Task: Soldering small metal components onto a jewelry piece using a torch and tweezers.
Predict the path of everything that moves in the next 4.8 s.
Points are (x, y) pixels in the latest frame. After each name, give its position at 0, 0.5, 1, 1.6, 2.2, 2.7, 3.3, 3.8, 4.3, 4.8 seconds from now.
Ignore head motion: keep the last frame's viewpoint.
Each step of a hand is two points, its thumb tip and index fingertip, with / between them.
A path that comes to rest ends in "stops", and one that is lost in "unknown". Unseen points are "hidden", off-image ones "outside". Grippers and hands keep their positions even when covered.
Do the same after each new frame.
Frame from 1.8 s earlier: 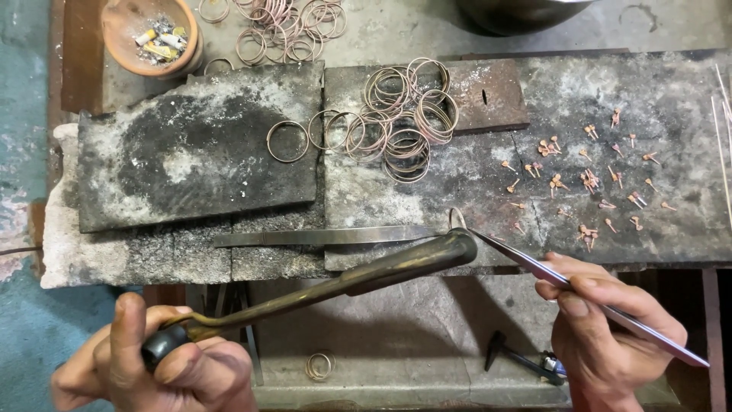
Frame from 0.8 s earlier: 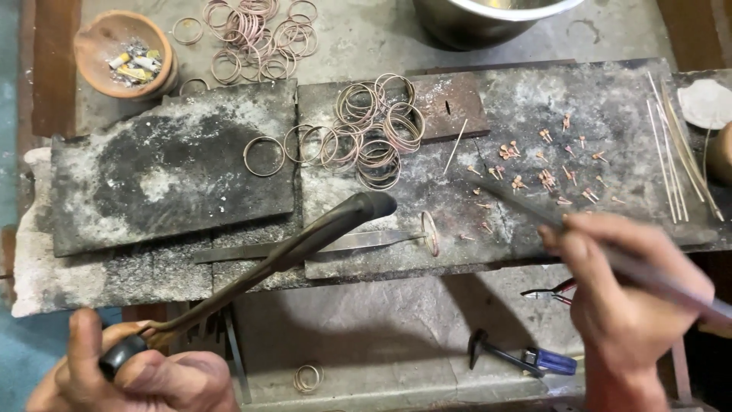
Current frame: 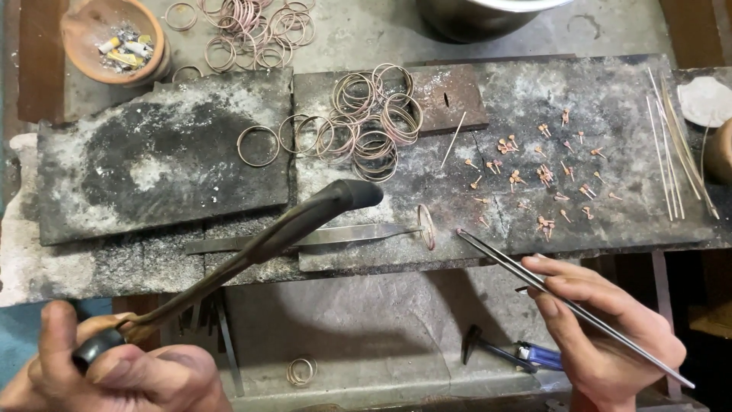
brass soldering torch: (234, 265) (248, 274) (257, 275) (278, 289) (287, 285) stops
long steel tweezers: (575, 309) (551, 278) (533, 291) (573, 303) (553, 292) (553, 291) (551, 289) (559, 284) stops
tiny copper pin: (460, 231) (434, 227) (437, 230) hidden hidden hidden hidden hidden hidden hidden
left hand: (102, 361)/(50, 306) (96, 364)/(65, 299) (107, 358)/(76, 296) (101, 354)/(76, 285) (118, 334)/(95, 275) (128, 342)/(95, 283) (117, 343)/(95, 281) (113, 349)/(90, 285) stops
right hand: (541, 293)/(548, 286) (512, 276)/(517, 260) (528, 285)/(524, 273) (554, 293)/(564, 281) (531, 287)/(539, 274) (528, 290)/(537, 275) (527, 287)/(537, 270) (530, 282)/(540, 265) stops

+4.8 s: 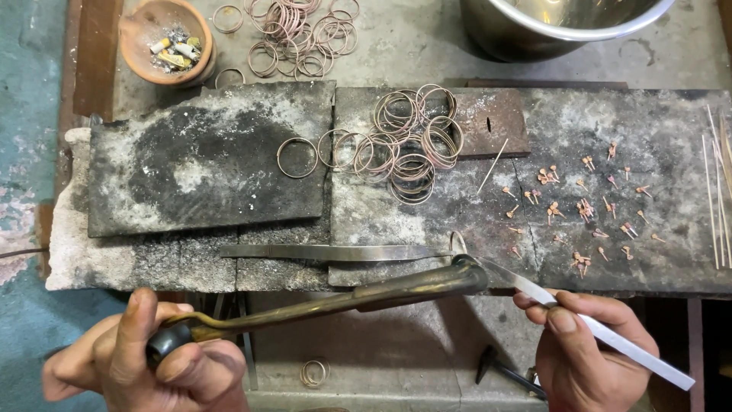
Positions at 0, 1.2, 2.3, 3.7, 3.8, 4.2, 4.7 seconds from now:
left hand: (162, 353)/(141, 291) (166, 355)/(140, 292) (166, 348)/(143, 291) (175, 354)/(153, 304) (177, 352)/(149, 303) (175, 343)/(130, 294) (176, 344)/(150, 308)

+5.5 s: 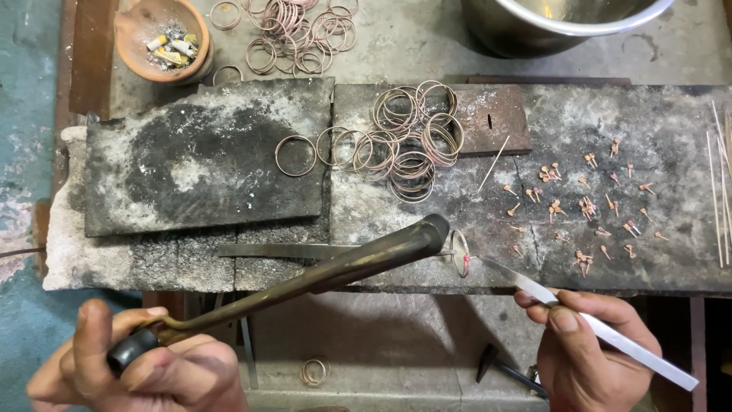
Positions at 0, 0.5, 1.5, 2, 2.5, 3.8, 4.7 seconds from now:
brass soldering torch: (286, 287) (275, 280) (270, 264) (228, 253) (190, 249) (201, 229) (228, 230)
long steel tweezers: (590, 322) (593, 321) (582, 316) outside (673, 321) (558, 346) (579, 164)
thin metal ring: (460, 253) (460, 253) (461, 251) hidden hidden outside outside
left hand: (136, 366)/(86, 302) (133, 355)/(88, 293) (132, 334)/(101, 276) (93, 352)/(69, 289) (115, 347)/(68, 295) (120, 321)/(85, 284) (138, 291)/(113, 263)
right hand: (561, 314)/(569, 300) (575, 317)/(580, 299) (555, 294)/(543, 285) (670, 124)/(673, 126) (657, 267)/(662, 261) (532, 317)/(553, 315) (527, 156)/(535, 136)

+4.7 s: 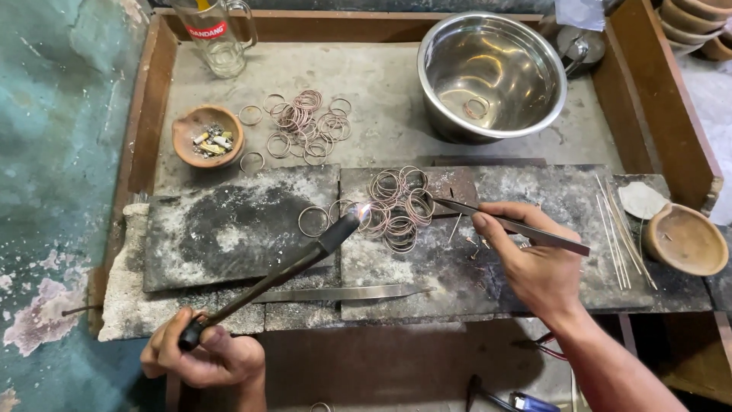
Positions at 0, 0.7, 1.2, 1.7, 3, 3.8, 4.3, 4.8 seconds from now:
brass soldering torch: (269, 282) (263, 276) (332, 214) (427, 210) (442, 221) (367, 211) (318, 309) (349, 320)
long steel tweezers: (511, 225) (530, 218) (545, 275) (525, 321) (505, 317) (547, 268) (541, 333) (531, 320)
thin metal ring: (420, 204) (426, 202) (448, 268) (448, 266) (434, 286) (445, 286) stops
left hand: (208, 331)/(182, 311) (203, 334)/(174, 313) (300, 285)/(268, 262) (372, 299)/(362, 277) (366, 303)/(368, 275) (328, 306)/(281, 283) (239, 372)/(209, 338) (257, 373)/(226, 316)
right hand: (479, 221)/(483, 208) (497, 217)/(500, 204) (506, 280)/(506, 260) (492, 307)/(496, 293) (504, 316)/(500, 305) (523, 255)/(522, 249) (521, 321)/(530, 316) (523, 321)/(527, 309)

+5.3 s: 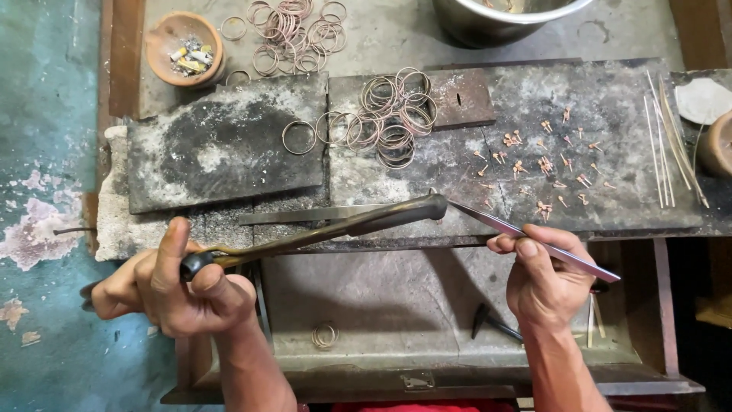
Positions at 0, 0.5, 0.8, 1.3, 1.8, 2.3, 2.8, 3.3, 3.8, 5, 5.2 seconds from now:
brass soldering torch: (318, 235) (320, 235) (318, 233) (320, 234) (320, 232) (321, 232) (321, 231) (282, 209) (272, 214) (265, 215) (266, 214)
long steel tweezers: (534, 240) (535, 240) (534, 241) (534, 241) (534, 241) (534, 241) (533, 243) (576, 184) (610, 238) (663, 254) (652, 231)
left hand: (203, 277)/(182, 224) (205, 276)/(180, 224) (205, 276)/(181, 223) (205, 276)/(184, 222) (207, 273)/(186, 222) (211, 273)/(187, 222) (206, 271)/(188, 221) (186, 267)/(161, 221) (186, 270)/(156, 225) (187, 257)/(161, 220) (188, 256)/(163, 220)
right hand: (525, 244)/(531, 231) (526, 245)/(531, 230) (524, 245)/(530, 231) (524, 245)/(529, 231) (522, 245)/(528, 231) (522, 245)/(528, 231) (520, 245)/(527, 231) (534, 168)/(545, 162) (584, 227)/(601, 214) (651, 240)/(654, 230) (641, 224)/(658, 216)

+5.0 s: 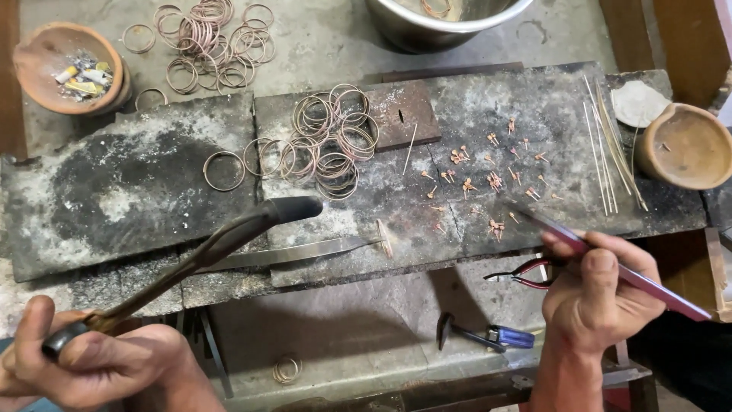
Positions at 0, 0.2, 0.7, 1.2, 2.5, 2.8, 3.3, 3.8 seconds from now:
long steel tweezers: (610, 262) (599, 241) (596, 288) (580, 331) (572, 340) (543, 343) (566, 335) (572, 322)
tiny copper pin: hidden hidden hidden (497, 232) (407, 235) stops
tiny copper pin: hidden hidden hidden hidden (500, 228) (466, 230) (415, 232) (415, 232)
left hand: (71, 351)/(39, 299) (73, 349)/(43, 299) (70, 350)/(46, 298) (64, 359)/(36, 305) (60, 365)/(35, 307) (58, 365)/(38, 301) (63, 361)/(38, 303) (70, 357)/(42, 299)
right hand: (598, 250)/(600, 238) (587, 235)/(603, 225) (573, 268)/(585, 255) (554, 305)/(568, 298) (550, 305)/(555, 298) (511, 309)/(515, 304) (545, 309)/(556, 302) (554, 296)/(564, 292)

